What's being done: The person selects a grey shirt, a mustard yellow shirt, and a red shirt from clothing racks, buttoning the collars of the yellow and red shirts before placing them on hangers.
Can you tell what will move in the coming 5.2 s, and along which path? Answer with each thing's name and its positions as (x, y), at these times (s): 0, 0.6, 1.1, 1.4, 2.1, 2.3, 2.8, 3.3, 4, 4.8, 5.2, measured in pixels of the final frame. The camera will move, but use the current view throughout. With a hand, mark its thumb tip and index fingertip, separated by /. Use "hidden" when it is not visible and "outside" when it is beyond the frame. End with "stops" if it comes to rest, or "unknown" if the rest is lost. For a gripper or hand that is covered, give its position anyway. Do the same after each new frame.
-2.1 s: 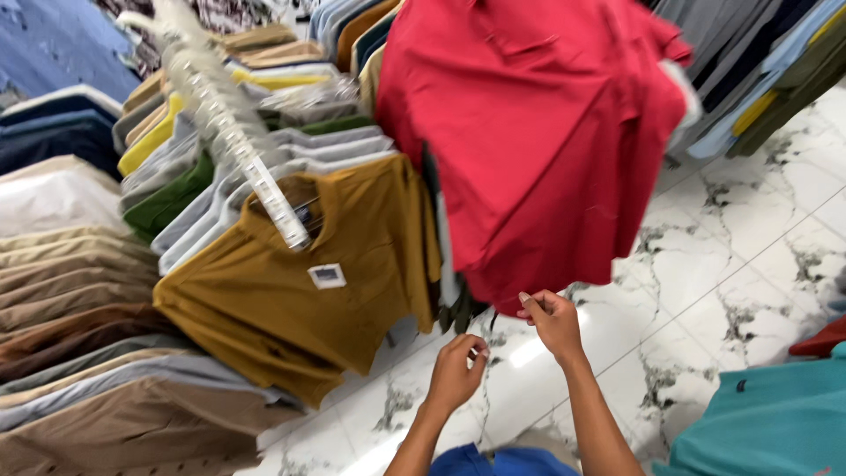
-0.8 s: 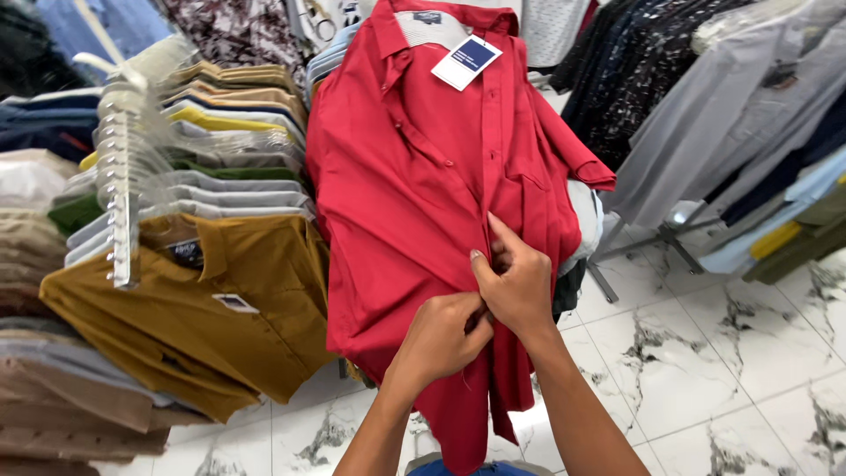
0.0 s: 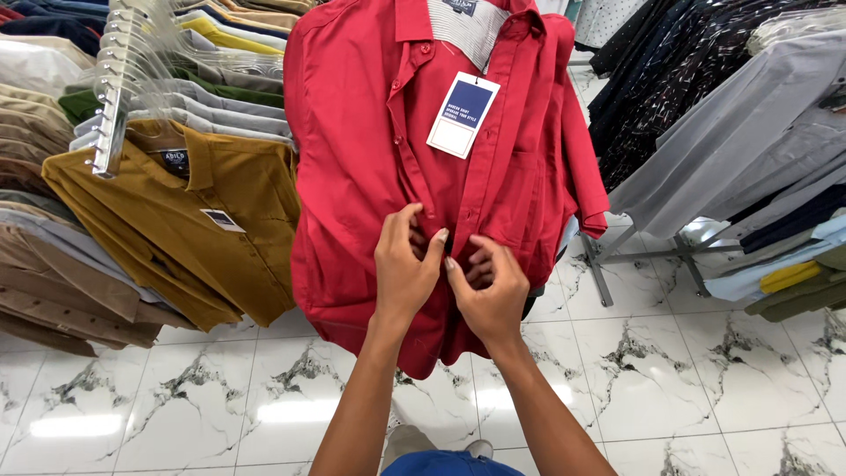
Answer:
left hand: (439, 231)/(418, 208) (436, 210)/(437, 197) (446, 212)/(446, 204) (445, 214)/(446, 205) (447, 210)/(450, 202) (446, 208)/(449, 198) (454, 212)/(448, 201) (441, 205)/(446, 202) (446, 207)/(449, 198) (448, 206)/(446, 194) (452, 209)/(443, 193)
right hand: (452, 262)/(473, 236) (465, 213)/(471, 199) (459, 216)/(462, 214) (455, 219)/(460, 217) (453, 217)/(455, 217) (456, 216)/(453, 213) (447, 217)/(453, 208) (450, 217)/(456, 202) (452, 212)/(453, 197) stops

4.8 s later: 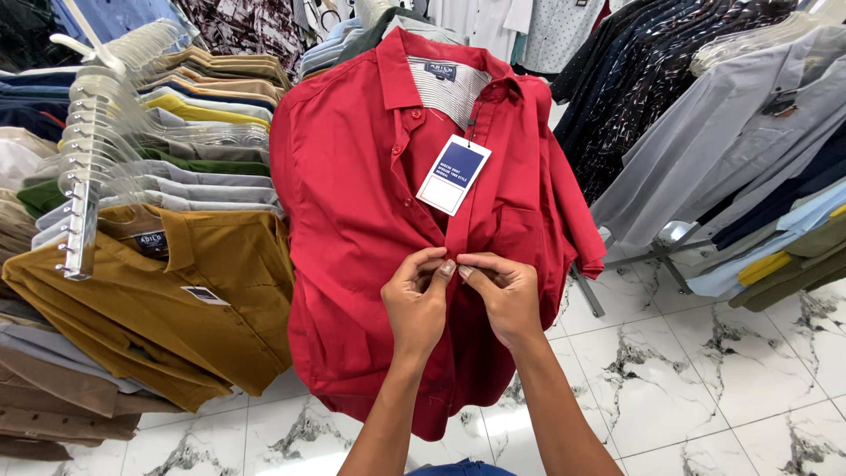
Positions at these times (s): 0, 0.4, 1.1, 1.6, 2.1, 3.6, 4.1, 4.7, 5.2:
left hand: (449, 261)/(445, 249) (454, 264)/(443, 249) (446, 269)/(440, 256) (443, 275)/(444, 280) (443, 276)/(436, 273) (448, 272)/(438, 263) (437, 266)/(430, 254) (442, 274)/(436, 254) (445, 284)/(434, 270)
right hand: (458, 271)/(457, 256) (459, 267)/(457, 254) (457, 276)/(453, 263) (460, 279)/(458, 267) (457, 280)/(455, 270) (459, 274)/(458, 274) (453, 277)/(451, 276) (454, 274)/(451, 269) (454, 276)/(462, 253)

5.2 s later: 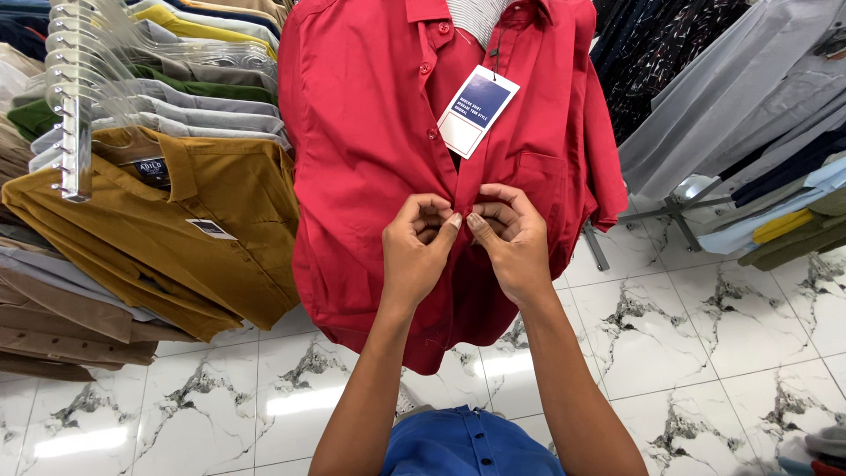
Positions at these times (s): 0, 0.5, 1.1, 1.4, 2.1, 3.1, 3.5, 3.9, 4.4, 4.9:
red button-up shirt: (446, 176) (449, 183) (445, 189) (439, 176) (427, 168) (436, 163) (439, 164) stops
left hand: (460, 222)/(449, 207) (452, 259)/(452, 250) (450, 251)/(446, 228) (450, 203)/(458, 182) (449, 194)/(450, 190) (465, 186)/(472, 181) (473, 188)/(481, 183) (473, 187)/(478, 180) (470, 192)/(474, 183) (466, 184)/(471, 181)
right hand: (470, 214)/(480, 191) (459, 231)/(468, 207) (481, 209)/(518, 186) (545, 187)/(546, 168) (462, 208)/(482, 171) (488, 204)/(490, 200) (482, 205)/(486, 198) (486, 205)/(488, 198) (480, 200)/(484, 188) (480, 192)/(484, 178)

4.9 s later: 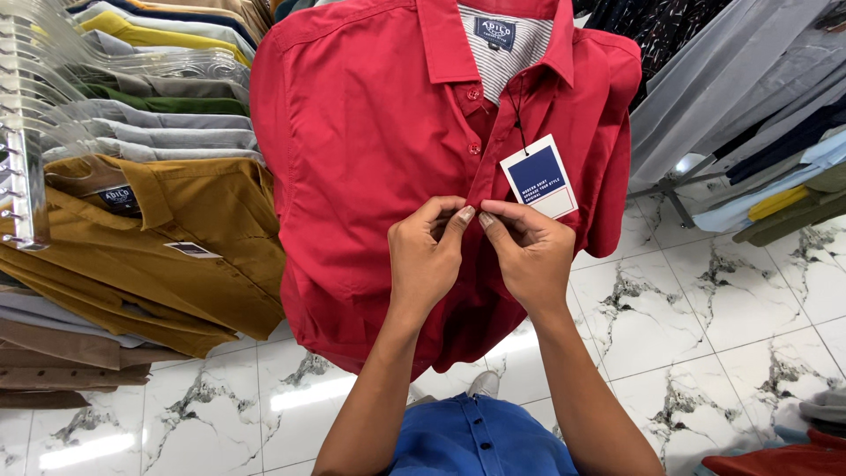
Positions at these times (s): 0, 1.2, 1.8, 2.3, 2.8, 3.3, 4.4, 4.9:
left hand: (467, 210)/(471, 205) (464, 210)/(467, 210) (470, 216)/(469, 206) (470, 212)/(464, 192) (469, 206)/(465, 196) (459, 199)/(464, 211) (472, 235)/(470, 222) (474, 241)/(471, 229)
right hand: (482, 215)/(485, 200) (482, 215)/(482, 206) (480, 212)/(479, 203) (480, 213)/(481, 198) (479, 210)/(478, 198) (473, 212)/(475, 195) (484, 219)/(488, 209) (478, 202)/(494, 184)

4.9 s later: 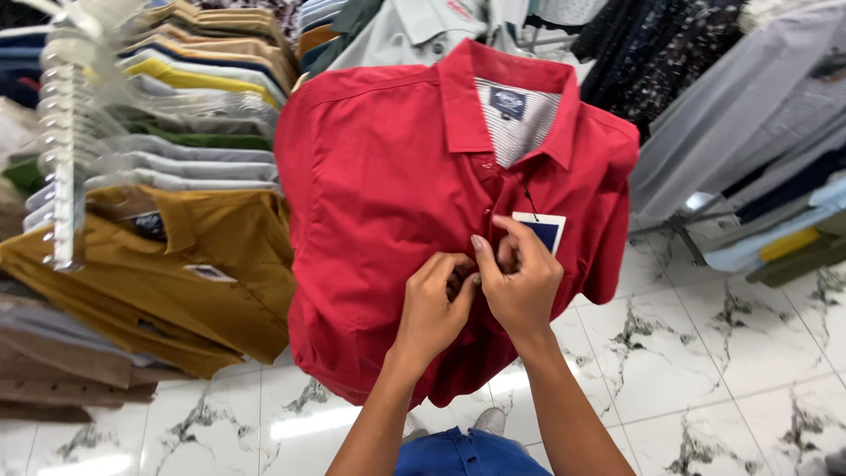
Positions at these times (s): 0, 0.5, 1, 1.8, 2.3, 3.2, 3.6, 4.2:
red button-up shirt: (449, 227) (480, 220) stops
clear plastic hanger: hidden hidden hidden (94, 90) (90, 85) (75, 0) (129, 72) (324, 296)
left hand: (476, 274)/(473, 262) (362, 299)/(364, 301) (117, 223)/(111, 225) (82, 69)/(54, 35) (77, 68)/(48, 35) (96, 65)/(67, 20) (171, 85)/(164, 34) (292, 268)/(291, 255)
right hand: (480, 237)/(494, 220) (375, 317)/(366, 327) (224, 225)/(212, 222) (122, 66)/(109, 61) (104, 52)/(101, 55) outside outside (327, 238)/(379, 261)

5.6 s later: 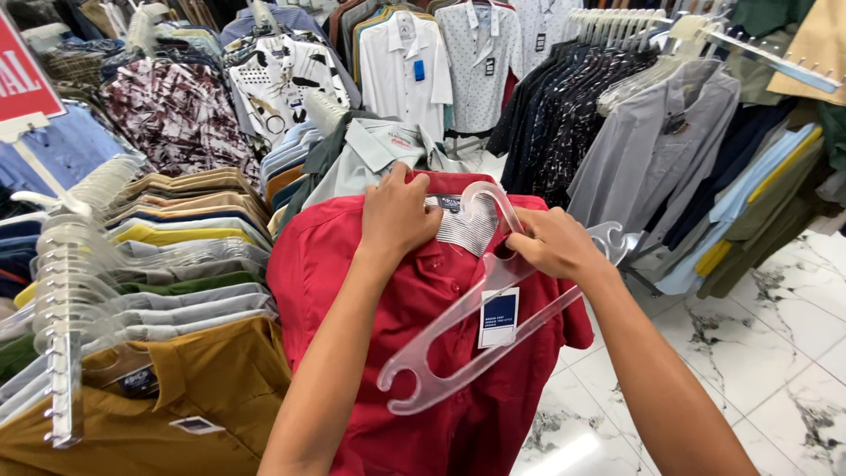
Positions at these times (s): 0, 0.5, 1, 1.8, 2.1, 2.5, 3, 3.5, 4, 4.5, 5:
red button-up shirt: (436, 331) (440, 363) (487, 464) outside outside outside outside outside outside outside outside
clear plastic hanger: (502, 301) (528, 330) outside outside outside outside outside outside outside outside outside
left hand: (434, 210)/(423, 192) (413, 298)/(417, 281) outside/(471, 462) outside outside outside outside outside outside outside outside
right hand: (509, 242)/(512, 240) (521, 282)/(537, 275) (592, 440)/(586, 416) outside outside outside outside outside outside outside outside/(518, 466)

